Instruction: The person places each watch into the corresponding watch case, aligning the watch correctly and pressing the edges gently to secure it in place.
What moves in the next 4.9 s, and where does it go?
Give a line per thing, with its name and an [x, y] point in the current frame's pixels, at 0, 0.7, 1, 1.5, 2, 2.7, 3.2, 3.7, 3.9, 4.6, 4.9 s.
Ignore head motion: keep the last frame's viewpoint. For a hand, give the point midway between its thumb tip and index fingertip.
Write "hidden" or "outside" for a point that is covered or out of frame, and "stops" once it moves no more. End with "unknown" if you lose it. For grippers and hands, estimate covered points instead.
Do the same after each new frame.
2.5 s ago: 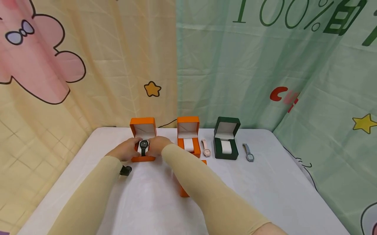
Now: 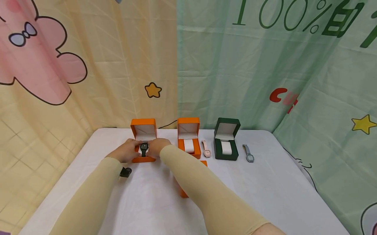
left hand: [140, 150] [137, 142] [130, 128] [131, 120] [131, 120] [132, 122] [132, 124] [132, 127] [132, 128] [133, 131] [133, 133]
right hand: [147, 153] [148, 146] [150, 128] [149, 119] [149, 120] [149, 122] [148, 124] [147, 126] [148, 127] [147, 131] [147, 133]

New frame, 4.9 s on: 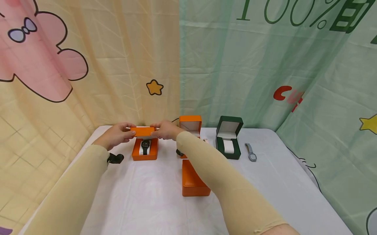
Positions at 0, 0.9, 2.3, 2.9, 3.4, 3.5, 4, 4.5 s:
left hand: [134, 131] [133, 136] [133, 148] [134, 148] [141, 142] [145, 141] [165, 143] [179, 145]
right hand: [148, 131] [148, 136] [149, 146] [161, 137] [187, 134] [191, 134] [204, 141] [207, 148]

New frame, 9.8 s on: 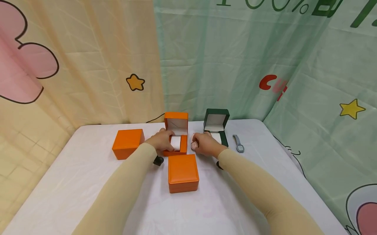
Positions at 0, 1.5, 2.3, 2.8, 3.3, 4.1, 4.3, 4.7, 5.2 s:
pink watch: [194, 145] [190, 141] [192, 137] [187, 132] [183, 134] [182, 133] stops
white watch cushion: [176, 142] [175, 139] [174, 135] [176, 136] [176, 137] [174, 136] [174, 135] stops
left hand: [173, 144] [174, 141] [171, 136] [173, 137] [174, 138] [172, 137] [172, 135] stops
right hand: [192, 147] [188, 144] [189, 139] [185, 134] [182, 135] [181, 135] [180, 134] stops

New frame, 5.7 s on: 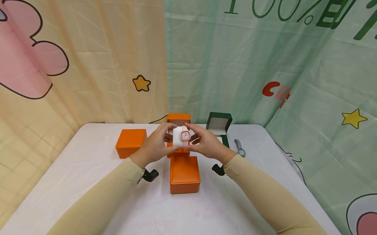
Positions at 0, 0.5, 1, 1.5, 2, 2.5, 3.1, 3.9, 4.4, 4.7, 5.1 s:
right hand: [183, 136] [183, 137] [184, 137] [184, 138] [184, 138] [184, 139] [182, 139] [180, 141] stops

